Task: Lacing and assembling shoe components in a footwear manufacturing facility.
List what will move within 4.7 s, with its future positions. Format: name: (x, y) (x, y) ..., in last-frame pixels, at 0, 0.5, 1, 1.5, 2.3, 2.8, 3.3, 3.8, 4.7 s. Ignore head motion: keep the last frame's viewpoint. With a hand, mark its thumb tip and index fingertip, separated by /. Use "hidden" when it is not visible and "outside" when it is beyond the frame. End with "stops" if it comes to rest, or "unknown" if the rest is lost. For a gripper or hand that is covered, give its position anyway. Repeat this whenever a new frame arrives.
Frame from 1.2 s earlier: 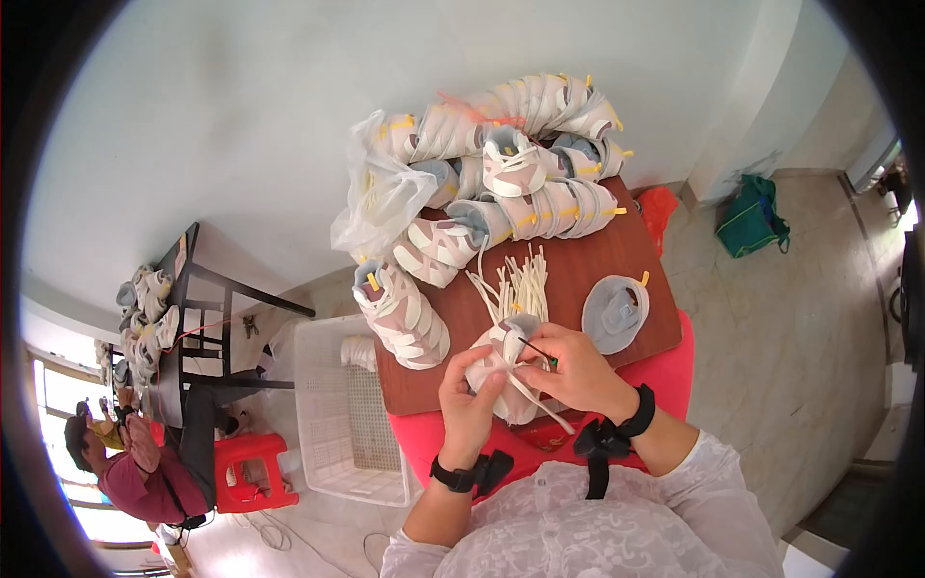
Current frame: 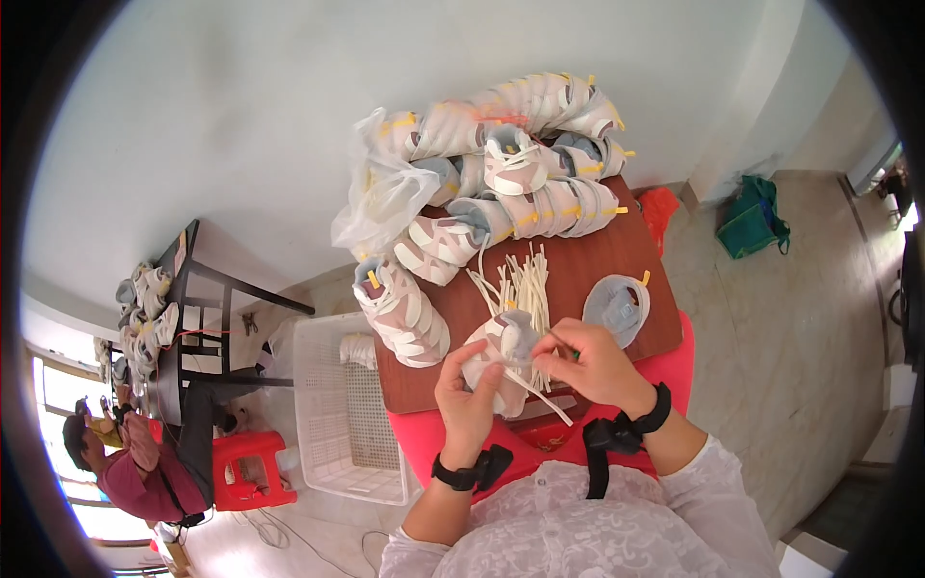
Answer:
white shoelace: (529, 387) (519, 371) (533, 385) (517, 370) (527, 378) (523, 379) (533, 389) (535, 392) (531, 380)
green-handled lacing awl: (565, 345) (544, 351) (538, 352) (532, 355) (576, 366) (567, 374) (573, 351) (585, 351) (583, 367)
left hand: (498, 367)/(482, 342) (503, 367)/(492, 345) (498, 368)/(490, 347) (513, 375)/(490, 338) (505, 383)/(479, 349) (500, 379)/(470, 348) (514, 393)/(482, 362) (509, 396)/(477, 364) (500, 394)/(468, 364)
right hand: (540, 365)/(544, 359) (532, 373)/(534, 367) (523, 370)/(524, 363) (526, 376)/(533, 365) (553, 374)/(559, 358) (551, 387)/(555, 374) (547, 363)/(554, 351) (557, 353)/(569, 337) (559, 378)/(560, 368)

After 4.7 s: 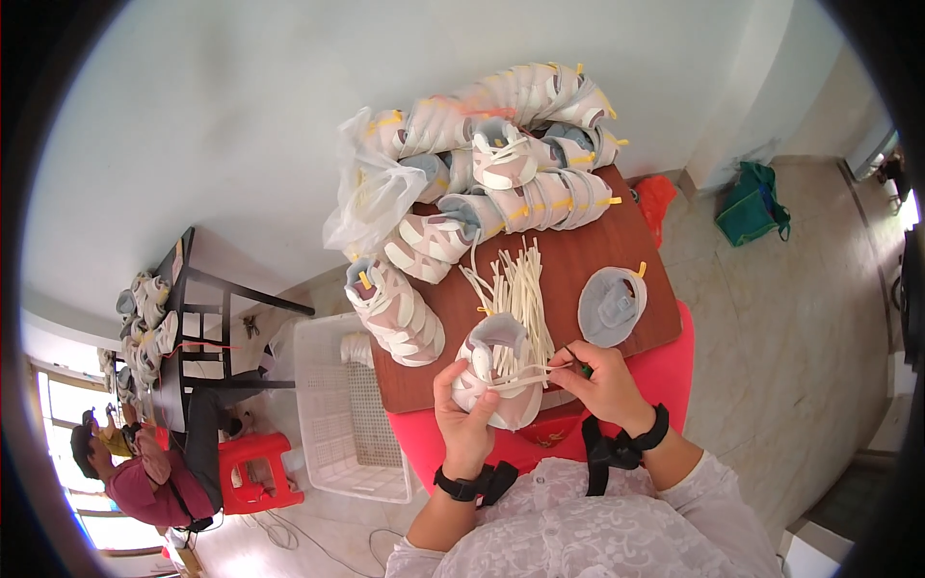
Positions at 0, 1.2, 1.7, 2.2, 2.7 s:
white and pink shoe upper: (500, 371) (512, 374) (527, 365) (518, 356) (524, 358)
white shoelace: (526, 377) (531, 379) (538, 363) stops
green-handled lacing awl: (580, 363) (572, 380) (572, 374) (589, 368) (579, 366)
left hand: (495, 392)/(462, 362) (497, 388)/(469, 355) (511, 381)/(502, 361) (529, 374)/(524, 352) (540, 380)/(536, 357)
right hand: (554, 375)/(556, 364) (546, 384)/(541, 387) (546, 369)/(549, 368) (565, 365)/(570, 359) (554, 371)/(553, 363)

